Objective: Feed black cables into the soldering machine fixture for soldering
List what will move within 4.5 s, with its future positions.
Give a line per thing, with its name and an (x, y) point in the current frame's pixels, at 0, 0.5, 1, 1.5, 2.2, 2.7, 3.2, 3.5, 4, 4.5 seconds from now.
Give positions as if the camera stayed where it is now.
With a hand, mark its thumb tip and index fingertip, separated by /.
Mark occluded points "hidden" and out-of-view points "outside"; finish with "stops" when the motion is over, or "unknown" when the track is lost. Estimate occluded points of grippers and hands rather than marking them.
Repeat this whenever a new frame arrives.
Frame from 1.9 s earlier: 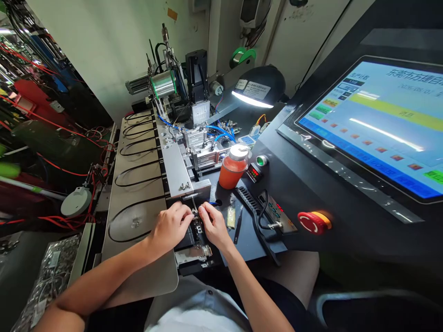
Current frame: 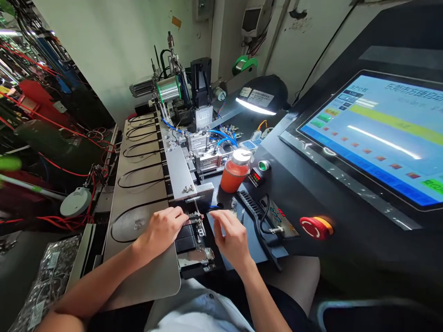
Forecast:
black cable: (111, 231) (114, 206) stops
black cable: hidden hidden hidden (91, 235) (107, 246) (98, 263) (99, 262) (99, 261) (101, 266) (98, 261)
left hand: (185, 221)/(184, 222) (96, 197)/(102, 198) (87, 233)/(84, 237) (137, 193)/(145, 197) (202, 231)/(202, 236) (195, 217)/(195, 227) (191, 216)/(192, 224) (191, 216)/(192, 224) (191, 216)/(193, 218) (192, 222)/(197, 220)

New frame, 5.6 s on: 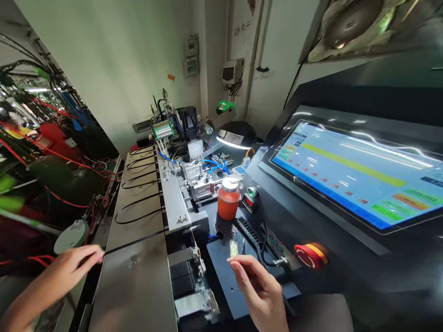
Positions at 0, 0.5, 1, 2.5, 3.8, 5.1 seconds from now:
black cable: (105, 253) (109, 256) hidden (111, 270) (108, 261) (108, 267)
right hand: (233, 261)/(227, 266) (217, 258)/(217, 270) (216, 261)/(215, 273) (219, 251)/(222, 267) (202, 242)/(206, 255) (209, 247)/(199, 246)

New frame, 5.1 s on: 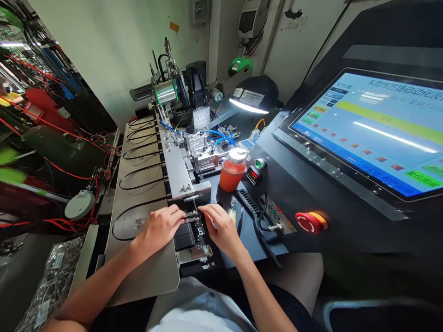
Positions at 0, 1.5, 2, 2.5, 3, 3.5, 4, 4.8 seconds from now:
black cable: (113, 230) (117, 205) stops
black cable: hidden hidden hidden (110, 236) (90, 257) (105, 243) (88, 247) (89, 244)
left hand: (183, 219)/(183, 220) (92, 205)/(96, 207) unknown

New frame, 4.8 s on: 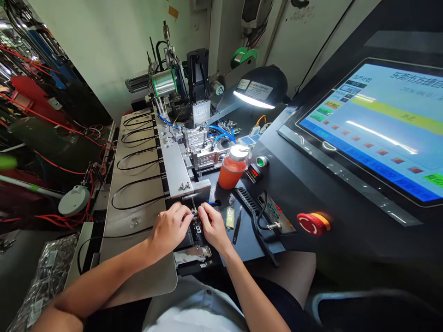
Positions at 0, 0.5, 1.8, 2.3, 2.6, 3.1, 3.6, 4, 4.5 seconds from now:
black cable: (81, 245) (101, 227) hidden (106, 222) (107, 225) (110, 231) (119, 234) (109, 233) (108, 232)
right hand: (199, 207)/(204, 220) (199, 207)/(203, 220) (241, 226)/(231, 236) (232, 223)/(223, 236) (233, 225)/(225, 236) (213, 227)/(209, 223) (216, 226)/(212, 235) (220, 219)/(215, 227) (220, 217)/(218, 228)

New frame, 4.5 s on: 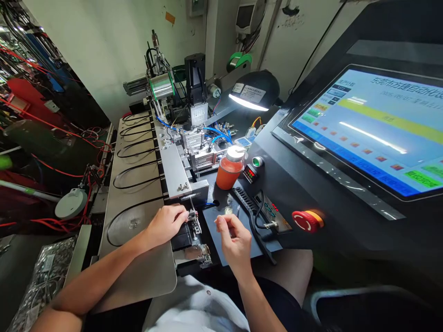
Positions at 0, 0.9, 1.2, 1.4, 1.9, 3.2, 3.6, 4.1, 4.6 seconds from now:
left hand: (187, 211)/(186, 224) (188, 211)/(185, 224) (189, 211)/(186, 224) (193, 215)/(190, 227) (196, 222)/(194, 231) (189, 212)/(186, 224) stops
right hand: (218, 217)/(217, 228) (208, 210)/(208, 221) (207, 212)/(207, 223) (202, 215)/(201, 223) (204, 220)/(205, 230) (214, 214)/(212, 226) (203, 209)/(204, 220) (208, 210)/(208, 221) (196, 206)/(204, 219)

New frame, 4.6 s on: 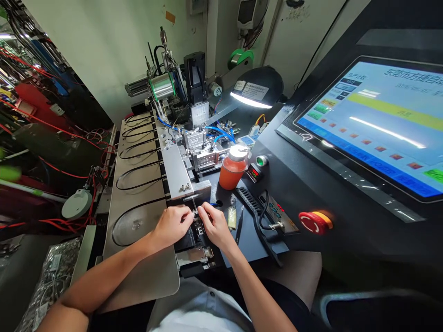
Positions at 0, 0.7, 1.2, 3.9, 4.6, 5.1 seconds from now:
black cable: (112, 234) (107, 225) (106, 228) (112, 206) stops
black cable: hidden hidden hidden hidden (101, 247) (92, 258)
left hand: (192, 213)/(191, 223) (193, 220)/(195, 220) (192, 218)/(196, 218) (102, 195)/(108, 199) (198, 232)/(196, 239) (194, 217)/(193, 224)

